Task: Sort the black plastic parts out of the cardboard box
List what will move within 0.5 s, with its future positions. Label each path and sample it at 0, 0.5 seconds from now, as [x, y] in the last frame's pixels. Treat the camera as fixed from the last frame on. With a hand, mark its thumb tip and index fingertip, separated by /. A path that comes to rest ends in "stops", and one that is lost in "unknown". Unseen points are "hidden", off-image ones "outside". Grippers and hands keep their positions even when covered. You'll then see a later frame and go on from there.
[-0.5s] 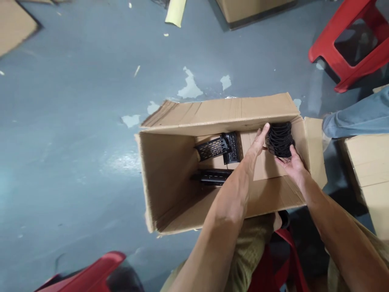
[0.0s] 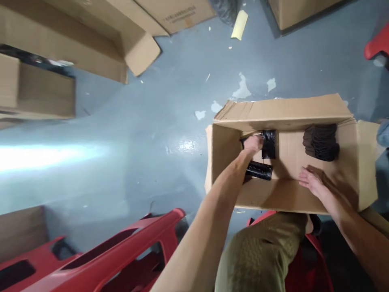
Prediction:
black plastic lattice grille: [250, 142] [259, 147]
left hand: [268, 140]/[265, 137] [251, 146]/[251, 147]
right hand: [302, 165]/[301, 167] [276, 152]/[276, 147]

